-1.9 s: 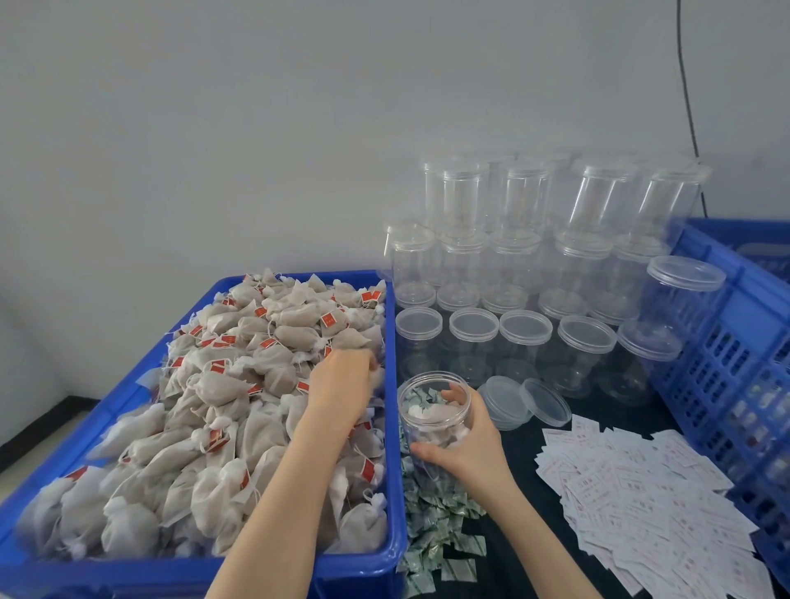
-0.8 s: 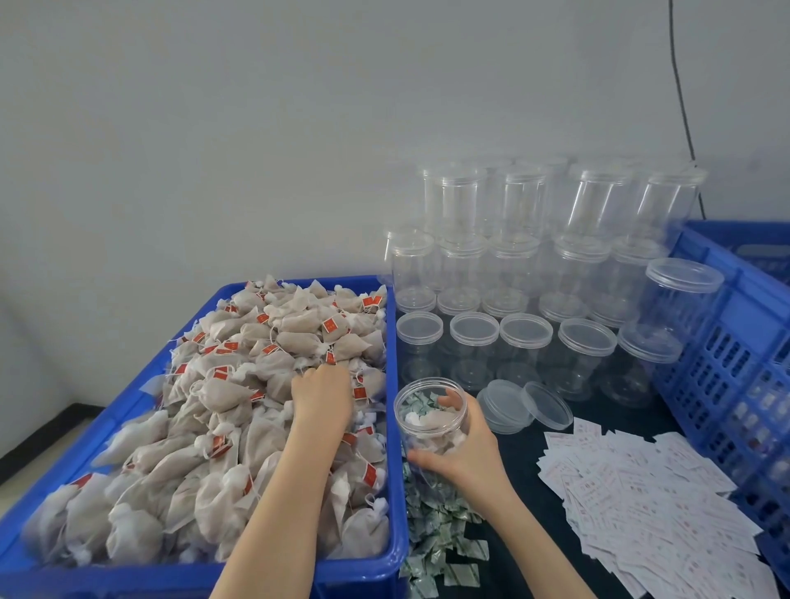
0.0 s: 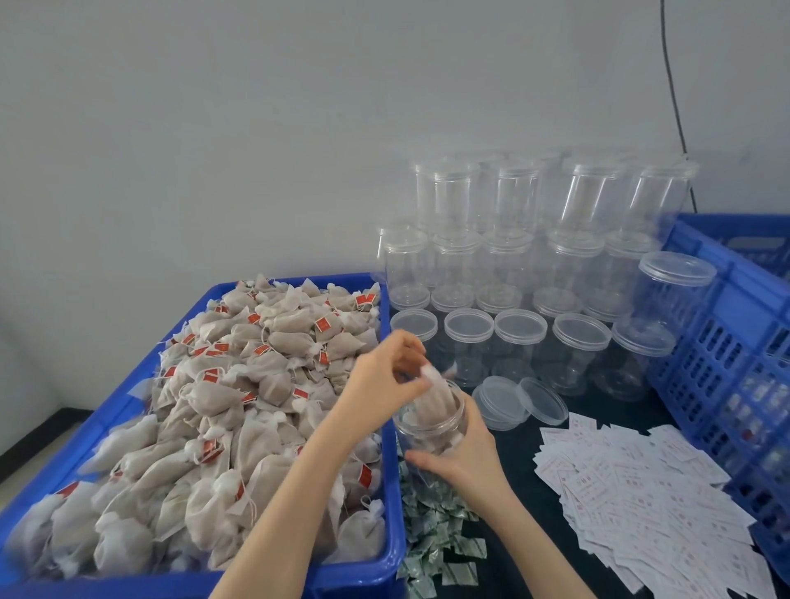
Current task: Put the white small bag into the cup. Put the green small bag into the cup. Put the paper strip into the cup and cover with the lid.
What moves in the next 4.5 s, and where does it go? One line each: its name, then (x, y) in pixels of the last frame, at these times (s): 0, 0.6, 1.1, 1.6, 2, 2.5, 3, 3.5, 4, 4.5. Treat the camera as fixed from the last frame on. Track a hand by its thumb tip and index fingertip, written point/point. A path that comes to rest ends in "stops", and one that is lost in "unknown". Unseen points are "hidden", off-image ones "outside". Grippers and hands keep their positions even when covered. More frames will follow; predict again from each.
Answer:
clear plastic jar: (431, 432) (479, 433) (529, 428) (542, 430) (560, 433) (660, 424) (677, 433) (636, 438) (627, 436) (621, 391)
white tea bag with red tag: (433, 395) (480, 403) (535, 395) (547, 398) (567, 403) (672, 394) (690, 404) (646, 410) (638, 404) (626, 356)
small green sachet: hidden hidden hidden (472, 373) (534, 397) hidden hidden hidden hidden hidden
white printed paper slip: hidden hidden hidden hidden hidden hidden (580, 449) (606, 353) (627, 418) (609, 369)
left hand: (430, 378)/(427, 356) (446, 380)/(464, 377) (415, 442)/(418, 430) (467, 369)/(460, 367) (557, 403)/(550, 400) (587, 454)/(582, 449) (576, 457)/(581, 458) (591, 332)/(597, 330) (626, 387)/(634, 366) (637, 404)/(617, 336)
right hand: (404, 464)/(432, 393) (444, 458)/(480, 394) (496, 442)/(543, 385) (506, 446)/(550, 385) (522, 447)/(565, 390) (613, 430)/(677, 385) (633, 437)/(693, 388) (594, 452)/(646, 401) (591, 450)/(635, 399) (622, 371)/(637, 316)

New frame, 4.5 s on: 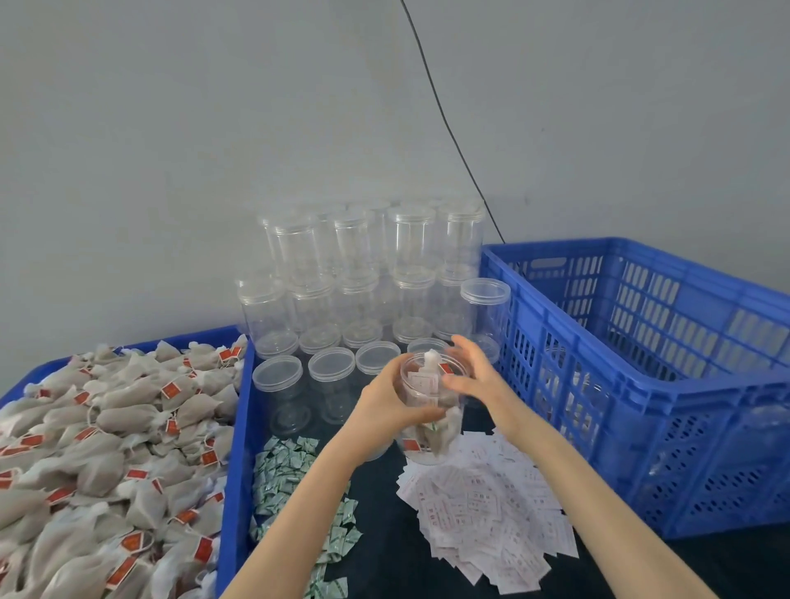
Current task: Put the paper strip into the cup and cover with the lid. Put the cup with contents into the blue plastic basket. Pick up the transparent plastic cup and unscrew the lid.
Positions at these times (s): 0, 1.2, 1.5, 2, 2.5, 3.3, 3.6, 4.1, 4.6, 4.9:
clear plastic jar: (433, 405) (554, 272) (546, 286) hidden hidden hidden hidden hidden hidden hidden
clear plastic jar: (483, 321) (483, 321) (483, 321) (483, 321) (483, 321) (483, 321) (483, 321) (464, 314) (374, 376) (349, 407)
clear plastic lid: (485, 291) (485, 291) (485, 291) (485, 291) (485, 291) (485, 291) (485, 291) (468, 280) (373, 327) (346, 353)
left hand: (445, 414)/(427, 358) (476, 329)/(491, 321) (465, 335)/(481, 328) (444, 338)/(458, 331) (453, 326)/(467, 318) (416, 350)/(432, 341) (415, 349)/(430, 341) (405, 344)/(412, 323) (388, 359)/(378, 322) (358, 392)/(349, 350)
right hand: (424, 389)/(444, 338) (530, 244)/(567, 226) (524, 279)/(553, 258) unknown

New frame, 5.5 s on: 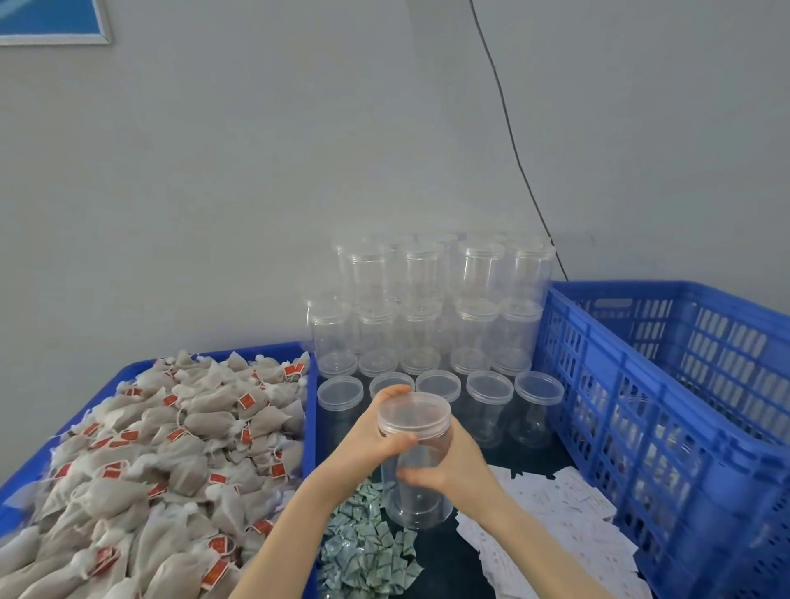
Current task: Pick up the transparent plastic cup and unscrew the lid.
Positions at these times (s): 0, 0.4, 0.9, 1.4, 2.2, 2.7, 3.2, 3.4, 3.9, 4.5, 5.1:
clear plastic jar: (416, 467) (405, 462) (414, 449) (421, 467) (425, 468) (421, 470) (426, 467) (423, 469) (430, 455) (424, 459) (418, 467)
clear plastic lid: (415, 413) (406, 409) (418, 406) (417, 417) (422, 419) (418, 420) (421, 418) (420, 415) (424, 410) (415, 426) (410, 436)
left hand: (425, 444)/(414, 394) (419, 434)/(405, 388) (441, 437)/(407, 403) (442, 444)/(412, 390) (442, 445)/(398, 379) (430, 446)/(393, 385) (421, 442)/(390, 388) (421, 437)/(391, 385) (425, 435)/(395, 385) (432, 445)/(404, 390) (426, 467)/(416, 397)
right hand: (395, 480)/(408, 414) (367, 460)/(410, 411) (395, 437)/(441, 396) (389, 475)/(419, 412) (393, 466)/(432, 417) (388, 480)/(424, 426) (392, 473)/(430, 421) (394, 480)/(426, 426) (397, 454)/(440, 406) (395, 477)/(429, 415) (392, 494)/(418, 425)

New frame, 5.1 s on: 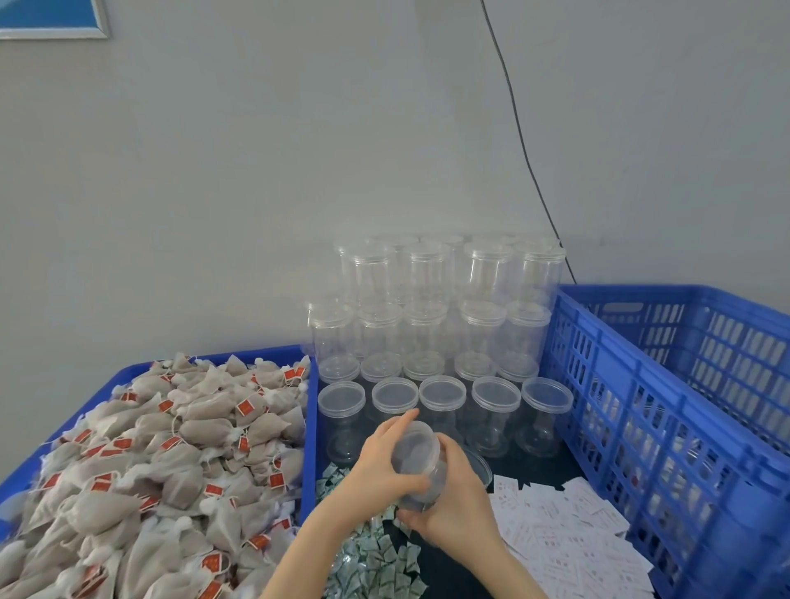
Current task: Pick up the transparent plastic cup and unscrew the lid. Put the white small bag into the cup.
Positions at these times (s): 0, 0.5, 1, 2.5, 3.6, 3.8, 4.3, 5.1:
clear plastic jar: (423, 479) (426, 476) (427, 480) (507, 471) (424, 480) (403, 482) (364, 483) (344, 495)
clear plastic lid: (416, 450) (419, 449) (418, 450) (450, 458) (469, 464) stops
white tea bag with red tag: hidden hidden hidden hidden hidden hidden (262, 434) (338, 446)
left hand: (432, 481)/(422, 406) (443, 486)/(415, 403) (443, 468)/(418, 404) (474, 471)/(476, 443) (322, 407)/(323, 363) (273, 441)/(276, 418) (269, 431)/(268, 424) (337, 425)/(335, 421)
right hand: (396, 509)/(423, 435) (400, 503)/(429, 434) (399, 507)/(427, 438) (473, 485)/(518, 431) (388, 504)/(430, 430) (371, 516)/(406, 440) (334, 515)/(370, 442) (314, 527)/(347, 447)

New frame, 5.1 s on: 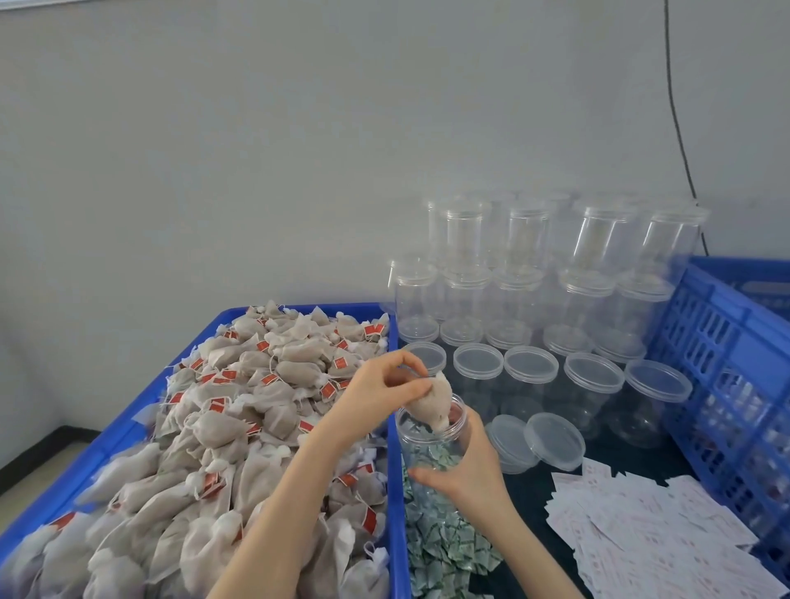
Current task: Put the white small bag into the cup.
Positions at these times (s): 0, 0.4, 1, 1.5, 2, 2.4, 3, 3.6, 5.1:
white tea bag with red tag: (431, 401) (430, 477) (431, 477) (429, 479) (430, 477) (436, 480) (435, 479) (432, 481) hidden
white tea bag with red tag: hidden hidden hidden (368, 409) (433, 425) (443, 453) (443, 452) (440, 455) (434, 466)
white tea bag with red tag: hidden hidden hidden hidden hidden hidden hidden (382, 378) (450, 462)
left hand: (430, 381)/(428, 376) (388, 370)/(396, 370) (354, 428)/(355, 421) (363, 390)/(370, 393) (431, 397)/(442, 394) (394, 391)/(405, 389) (363, 432)/(369, 412) (374, 370)/(379, 367) (351, 450)/(355, 436)
right hand: (404, 476)/(437, 405) (403, 483)/(437, 411) (408, 490)/(440, 419) (405, 490)/(439, 422) (408, 484)/(441, 414) (412, 485)/(448, 418) (414, 482)/(448, 419) (410, 488)/(445, 422) (410, 499)/(443, 425)

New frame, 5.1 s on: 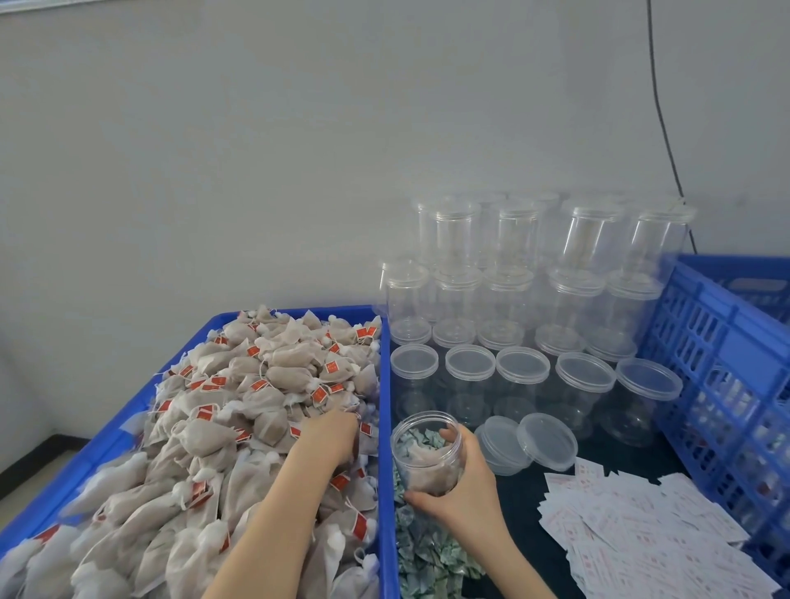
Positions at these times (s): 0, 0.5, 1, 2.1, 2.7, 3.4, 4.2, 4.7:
white tea bag with red tag: hidden (367, 408) (424, 444) (436, 441) (437, 443) (431, 444) (436, 446) (436, 468)
white tea bag with red tag: hidden hidden hidden hidden (363, 389) (434, 399) (422, 385) (456, 453)
left hand: (343, 455)/(347, 440) (361, 386)/(365, 385) (431, 438)/(436, 428) (366, 430)/(371, 411) (363, 377)/(355, 387) (433, 392)/(422, 391) (417, 375)/(410, 375) (456, 443)/(465, 432)

